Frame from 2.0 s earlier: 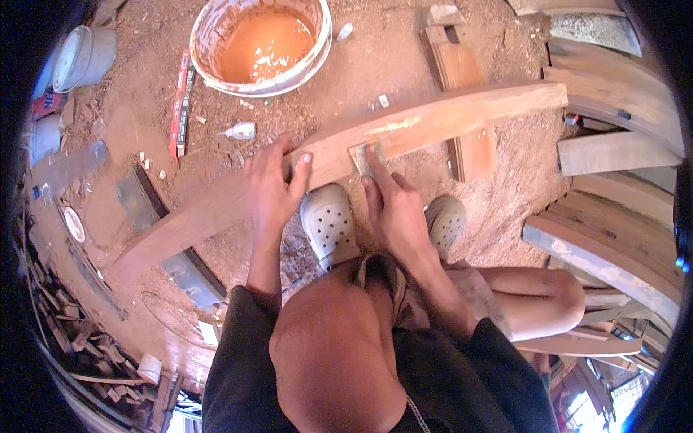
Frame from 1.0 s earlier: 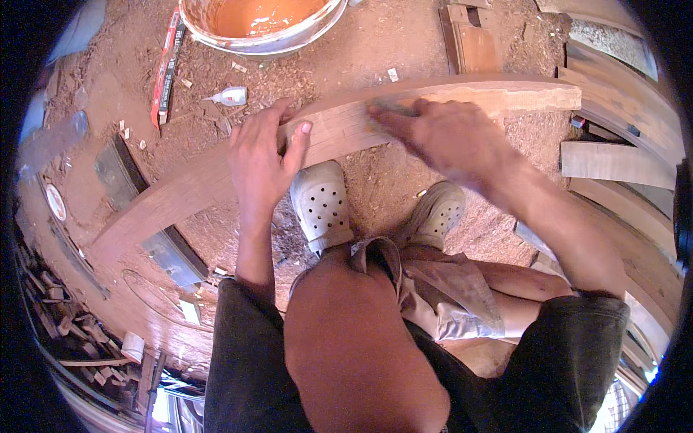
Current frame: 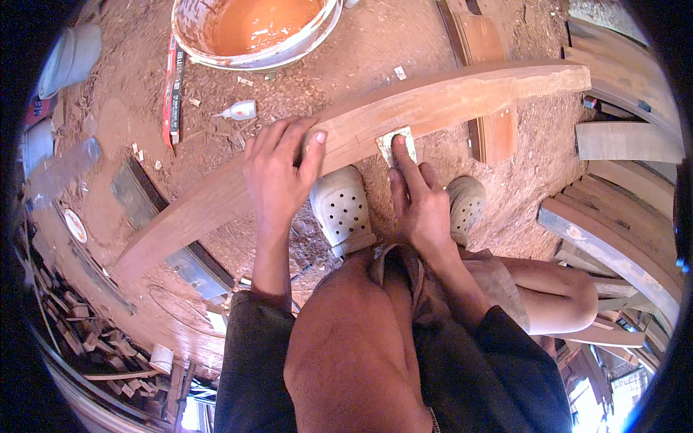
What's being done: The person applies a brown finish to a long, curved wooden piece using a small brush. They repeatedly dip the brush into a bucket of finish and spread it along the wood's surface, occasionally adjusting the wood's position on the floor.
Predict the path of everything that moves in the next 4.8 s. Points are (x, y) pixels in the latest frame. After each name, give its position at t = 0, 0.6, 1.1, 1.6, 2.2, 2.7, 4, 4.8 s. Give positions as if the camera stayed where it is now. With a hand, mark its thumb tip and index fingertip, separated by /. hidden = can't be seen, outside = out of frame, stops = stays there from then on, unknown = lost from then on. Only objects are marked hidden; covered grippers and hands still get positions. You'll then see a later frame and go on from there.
long curved wooden piece: (341, 133) (340, 136) (337, 137) (329, 141) (356, 129) (353, 128) (349, 133) (315, 153)
putty knife: (400, 154) (375, 160) (375, 157) (464, 120) (391, 139) (403, 164) (464, 129) outside
left hand: (320, 135)/(312, 121) (318, 136)/(310, 121) (308, 133)/(305, 120) (301, 131)/(298, 116) (297, 135)/(291, 122) (296, 133)/(290, 122) (303, 134)/(295, 122) (143, 206)/(130, 200)
right hand: (393, 179)/(400, 140) (372, 191)/(376, 153) (392, 186)/(361, 154) (475, 135)/(462, 112) (382, 140)/(388, 144) (399, 167)/(412, 161) (467, 124)/(478, 129) outside

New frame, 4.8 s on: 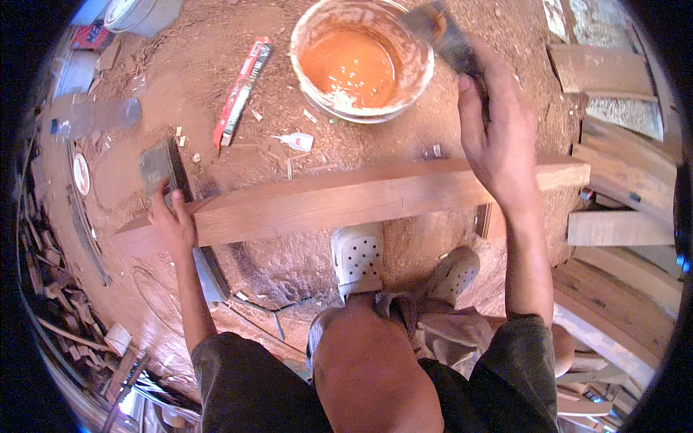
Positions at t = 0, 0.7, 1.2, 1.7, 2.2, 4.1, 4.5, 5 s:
long curved wooden piece: (349, 199) (337, 199) (337, 199) (339, 197) (331, 199) (344, 196) (344, 193) (348, 191)
putty knife: (455, 47) (336, 77) (374, 70) (360, 79) (347, 87) (433, 88) (408, 106) (422, 115)
left hand: (174, 190)/(161, 179) (179, 187)/(176, 182) stops
right hand: (451, 94)/(448, 58) (351, 80)/(353, 79) (398, 62)/(395, 57) (419, 82)/(403, 69) (363, 86)/(366, 87) (444, 90)/(432, 92) (411, 130)/(422, 111) (421, 120)/(416, 118)

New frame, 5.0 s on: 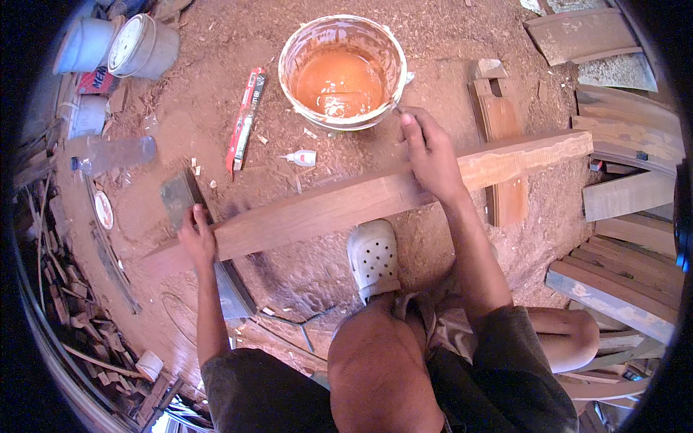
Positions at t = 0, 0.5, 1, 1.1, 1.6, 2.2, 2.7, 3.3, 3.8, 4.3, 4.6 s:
putty knife: (404, 114) (387, 111) (457, 224) (437, 226) (424, 218) (404, 223) (384, 221) (370, 233) (458, 189) (421, 208) (414, 208)
right hand: (403, 118)/(401, 118) (393, 125)/(395, 123) (455, 237)/(461, 209) (441, 247)/(447, 216) (425, 243)/(426, 209) (403, 245)/(404, 212) (383, 254)/(383, 221) (389, 268)/(368, 232) (477, 206)/(463, 187) (424, 227)/(425, 195) (414, 235)/(416, 200)

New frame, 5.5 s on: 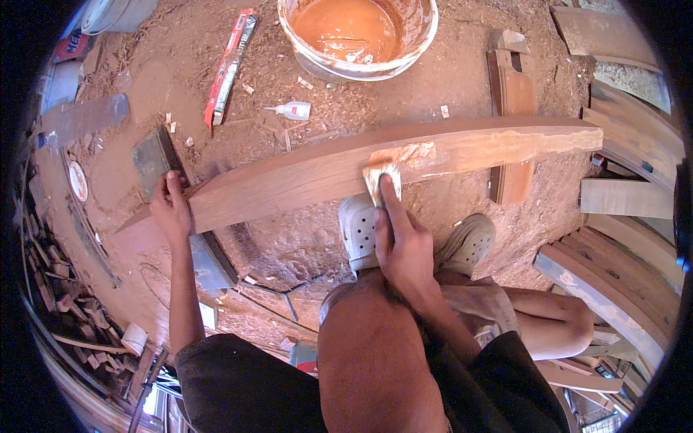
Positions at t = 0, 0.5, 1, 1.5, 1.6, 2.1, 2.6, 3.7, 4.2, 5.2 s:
putty knife: (384, 187) (359, 203) (360, 173) (497, 150) (490, 157) (399, 215) (364, 196) (387, 188) (490, 200) (408, 192)
right hand: (380, 216)/(386, 177) (358, 229)/(354, 191) (390, 196)/(353, 166) (508, 169)/(494, 149) (508, 176)/(497, 151) (396, 236)/(405, 195) (368, 232)/(365, 194) (415, 211)/(385, 185) (484, 209)/(487, 173) (434, 216)/(406, 181)

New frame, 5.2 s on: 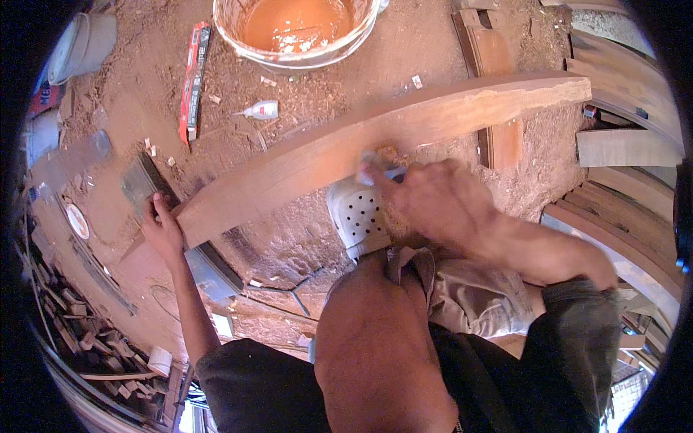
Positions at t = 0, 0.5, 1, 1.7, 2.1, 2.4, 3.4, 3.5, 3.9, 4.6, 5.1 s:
long curved wooden piece: (341, 152) (350, 148) (348, 134) (295, 161) (297, 167) (291, 167) (258, 188) (261, 183) (265, 184) (265, 185) (271, 178)
putty knife: (384, 173) (541, 123) (464, 152) (344, 190) (336, 179) (320, 180) (268, 237) (263, 207) (323, 174) (295, 195) (285, 213)
left hand: (157, 196)/(160, 196) (159, 194)/(161, 194) (153, 198)/(157, 199) (159, 193)/(160, 189) (168, 193)/(163, 186) stops
right hand: (416, 192)/(381, 162) (544, 104)/(522, 85) (482, 128)/(443, 153) (348, 205)/(350, 162) (333, 208)/(331, 172) (323, 213)/(319, 175) (286, 249)/(261, 216) (289, 237)/(262, 207) (341, 194)/(325, 175) (299, 225)/(290, 189) (287, 236)/(276, 203)

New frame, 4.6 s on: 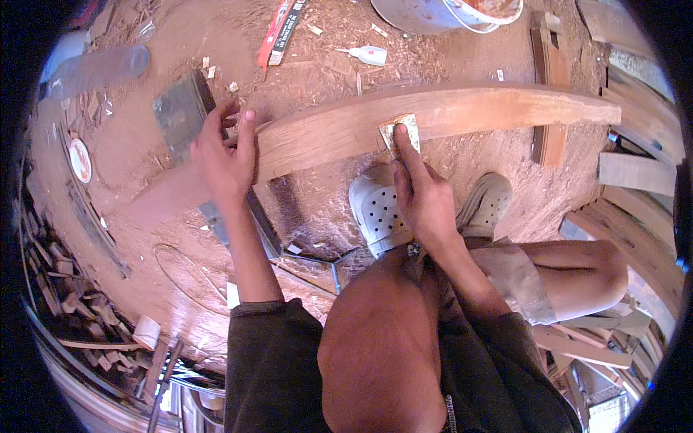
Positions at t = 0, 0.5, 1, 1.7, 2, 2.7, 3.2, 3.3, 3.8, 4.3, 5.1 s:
long curved wooden piece: (363, 126) (368, 121) (362, 124) (375, 118) (364, 120) (375, 118) (378, 118) (377, 120) (376, 118) (370, 122) (381, 118)
putty knife: (403, 141) (383, 159) (360, 178) (510, 111) (445, 158) (429, 146) (452, 170) (414, 161) (489, 122) (471, 157) (407, 124)
left hand: (246, 112)/(228, 103) (239, 110)/(224, 104) (234, 112)/(224, 105) (226, 116)/(223, 106) (221, 116)/(223, 105) (217, 117)/(219, 105) (215, 117)/(217, 106) (216, 117)/(216, 106) (221, 116)/(216, 107) (225, 114)/(219, 106) (231, 118)/(225, 109)
right hand: (397, 175)/(402, 133) (376, 186)/(378, 146) (372, 211)/(357, 169) (513, 133)/(511, 96) (439, 176)/(449, 137) (423, 173)/(429, 136) (447, 190)/(449, 154) (438, 190)/(422, 149) (502, 136)/(483, 116) (464, 163)/(459, 125) (399, 155)/(410, 106)

